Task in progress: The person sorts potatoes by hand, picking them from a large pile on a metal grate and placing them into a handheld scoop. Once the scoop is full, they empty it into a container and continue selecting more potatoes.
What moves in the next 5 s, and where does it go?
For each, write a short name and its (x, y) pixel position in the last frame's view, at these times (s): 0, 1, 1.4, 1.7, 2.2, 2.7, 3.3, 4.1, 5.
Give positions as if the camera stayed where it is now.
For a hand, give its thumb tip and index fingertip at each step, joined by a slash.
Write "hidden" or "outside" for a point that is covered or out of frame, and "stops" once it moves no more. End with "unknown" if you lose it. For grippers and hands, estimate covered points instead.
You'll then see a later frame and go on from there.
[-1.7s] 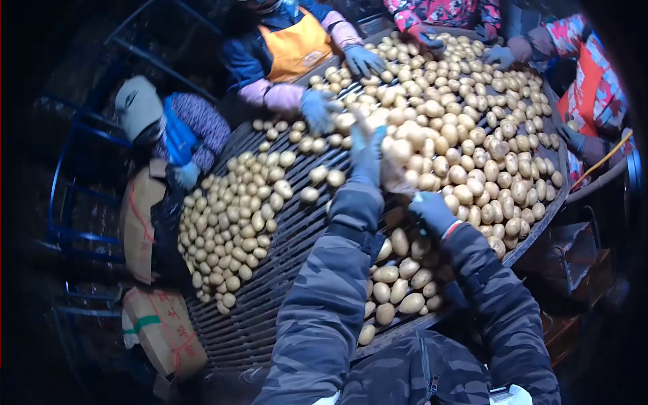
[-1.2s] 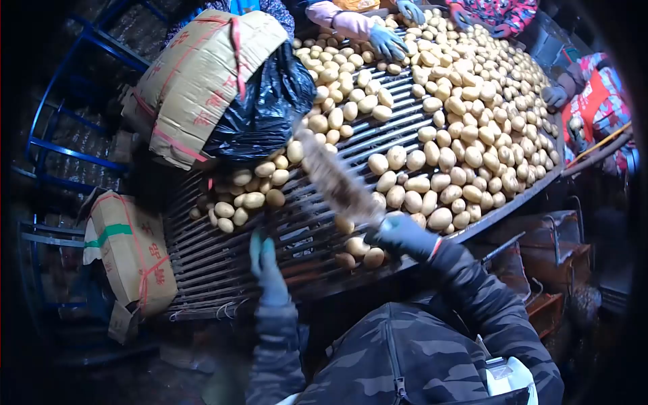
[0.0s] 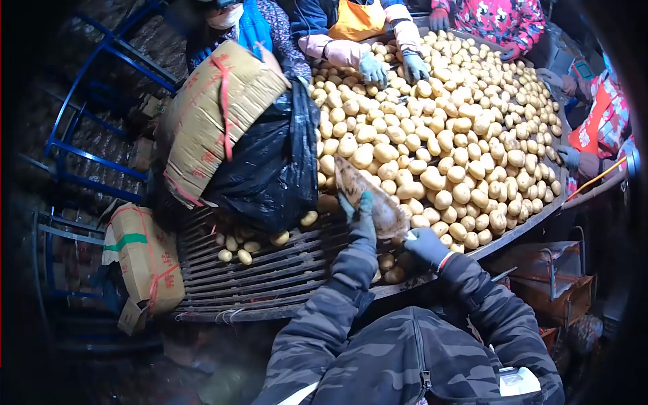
metal scoop: (378, 208) (346, 229) (251, 285) (263, 270) (301, 250) (329, 229) (349, 215) (328, 196) (234, 288)
left hand: (367, 194)/(342, 189) (318, 262)/(328, 239) (222, 297)/(230, 285) (222, 263)/(235, 254) (262, 218)/(273, 210) (309, 186)/(313, 178) (341, 163)/(345, 154) (300, 187)/(302, 177) (272, 287)/(291, 289)
right hand: (407, 244)/(406, 245) (373, 277)/(378, 276) (274, 312)/(280, 307) (282, 296)/(287, 293) (321, 272)/(326, 268) (372, 241)/(375, 239) (401, 227)/(403, 226) (373, 241)/(381, 230) (336, 265)/(339, 259)

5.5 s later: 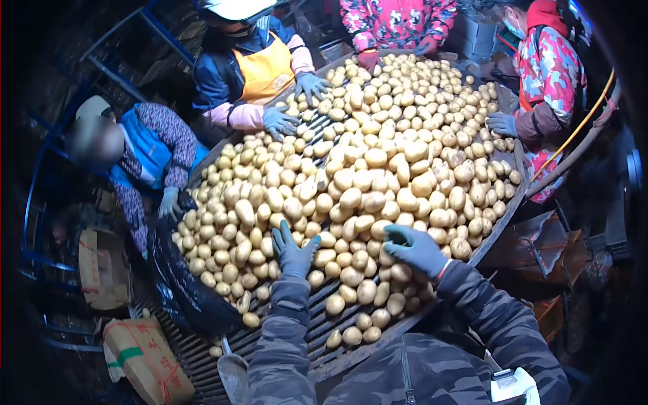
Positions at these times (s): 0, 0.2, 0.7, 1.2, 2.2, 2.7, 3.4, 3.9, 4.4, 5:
long potato: hidden hidden hidden hidden (332, 212) (332, 212) (317, 211) (427, 226) (461, 228) (437, 280)
left hand: (318, 240)/(282, 221) (351, 223)/(312, 200) (354, 148)/(329, 142) (260, 202)/(239, 191) (254, 252)/(234, 246) (351, 265)/(334, 247) (315, 200)/(318, 194) (342, 240)/(333, 226) (382, 231)/(380, 211) (437, 309)/(434, 313)
right hand: (387, 248)/(388, 232) (388, 238)/(383, 199) (373, 190)/(366, 154) (378, 116)/(379, 111) (392, 179)/(386, 175) (395, 170)/(390, 166) (413, 194)/(405, 192) (423, 201)/(409, 209) (464, 201)/(450, 207) (441, 256)/(428, 252)

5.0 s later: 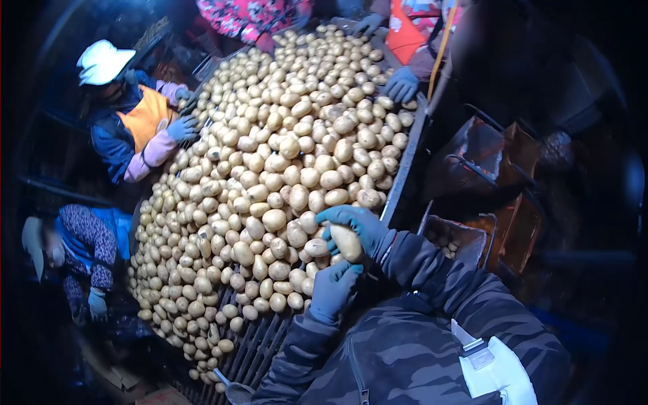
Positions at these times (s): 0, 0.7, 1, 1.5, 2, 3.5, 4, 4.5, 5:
long potato: (345, 241) (513, 244) (543, 240) hidden hidden hidden hidden hidden hidden
round potato: hidden hidden hidden (343, 151) (291, 154) (344, 157) (314, 153) (306, 164) (296, 175)
left hand: (358, 270)/(358, 275) (361, 285)/(365, 275) (300, 271)/(294, 257) (290, 271)/(264, 254) (281, 264)/(260, 250) (244, 155)/(231, 143) (267, 173)/(263, 168) (232, 183)/(210, 177) (216, 170)/(202, 163)
right hand: (329, 218)/(318, 219) (524, 223)/(524, 221) (554, 219)/(553, 219) (349, 150)/(347, 149) (284, 141)/(282, 149) (332, 143)/(324, 150) (300, 140)/(294, 146) (292, 151)/(286, 159) (281, 163)/(277, 172)

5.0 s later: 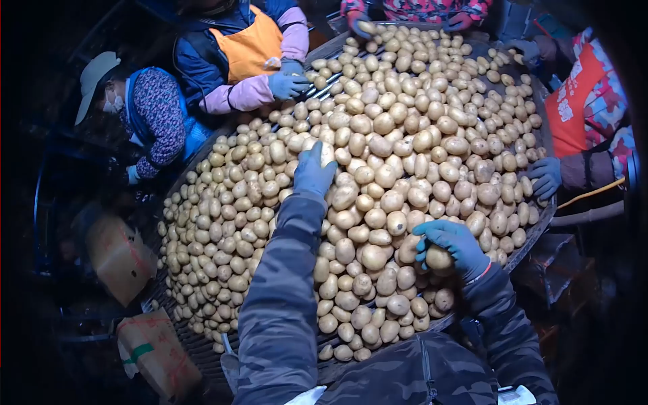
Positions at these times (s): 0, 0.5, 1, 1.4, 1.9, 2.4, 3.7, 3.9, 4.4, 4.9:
round potato: (439, 257) (433, 253) (452, 268) (455, 292) (439, 350) (522, 399) hidden hidden hidden hidden
oval potato: (324, 154) (419, 228) (446, 241) (449, 264) (444, 325) (540, 388) hidden hidden hidden hidden
pale potato: hidden hidden (358, 198) (376, 236) (430, 327) (536, 380) hidden hidden hidden hidden
left hand: (333, 163)/(318, 144) (369, 178)/(364, 169) (360, 202)/(353, 185) (370, 237)/(375, 222) (420, 343)/(427, 316) (452, 377)/(466, 358) (384, 276)/(367, 242) (398, 216)/(388, 184) (302, 240)/(286, 223) (381, 301)/(370, 277)
right hand: (433, 234)/(418, 234) (431, 217)/(409, 221) (467, 227)/(431, 233) (477, 249)/(431, 251) (466, 312)/(428, 312) (550, 391)/(548, 377) (410, 290)/(397, 270) (409, 263)/(395, 229) (454, 181)/(446, 171) (385, 257)/(380, 247)

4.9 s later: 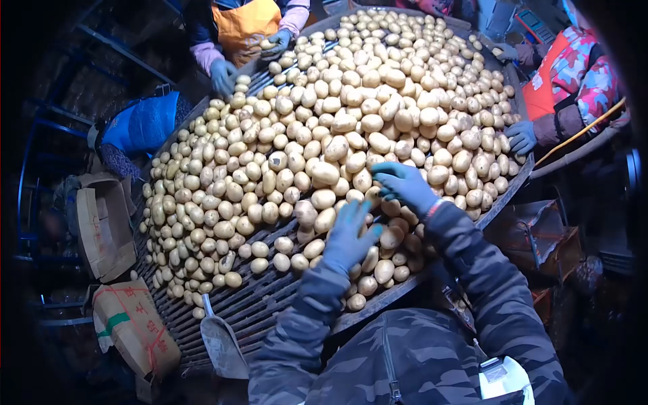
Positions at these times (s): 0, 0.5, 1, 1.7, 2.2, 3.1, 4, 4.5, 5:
speckled round potato: hidden hidden (331, 210) (339, 221) (334, 223) (363, 263) (398, 249) (448, 267) (552, 334)
yellow potato: hidden hidden hidden (410, 98) (430, 141) (383, 287) (409, 277) (440, 293) (539, 346)
oval potato: hidden hidden hidden hidden hidden (341, 247) (367, 250) (431, 275) (544, 328)
left hand: (376, 228)/(364, 204) (309, 209)/(316, 199) (319, 189)/(331, 187) (329, 202)/(338, 205) (321, 204)/(335, 204) (342, 248)/(339, 230) (364, 247)/(375, 229) (432, 286)/(430, 254) (428, 272)/(430, 254)
right hand: (379, 177)/(373, 172) (331, 162)/(335, 147) (376, 118)/(374, 116) (413, 85)/(403, 89) (419, 118)/(410, 125) (366, 264)/(358, 262) (416, 240)/(385, 237) (462, 256)/(434, 252) (561, 338)/(552, 333)

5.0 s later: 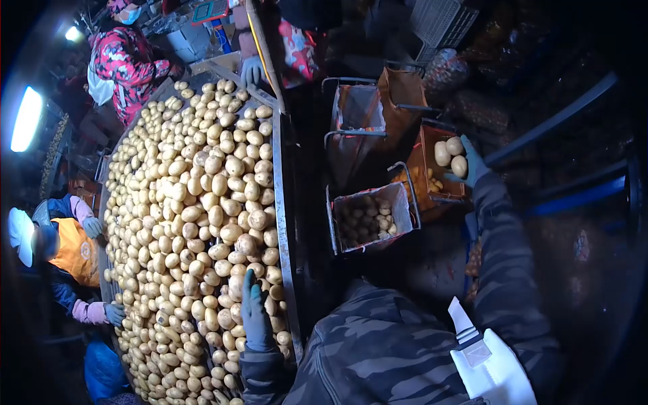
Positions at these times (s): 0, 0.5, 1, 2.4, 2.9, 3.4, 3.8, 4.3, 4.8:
left hand: (253, 287)/(251, 271) (213, 332)/(205, 323) (234, 331)/(208, 336) outside outside (205, 384)/(189, 396) outside outside outside
right hand: (465, 136)/(456, 144) (255, 228)/(252, 229) (246, 324)/(236, 323) outside/(250, 404) outside (241, 391)/(245, 388) outside outside outside

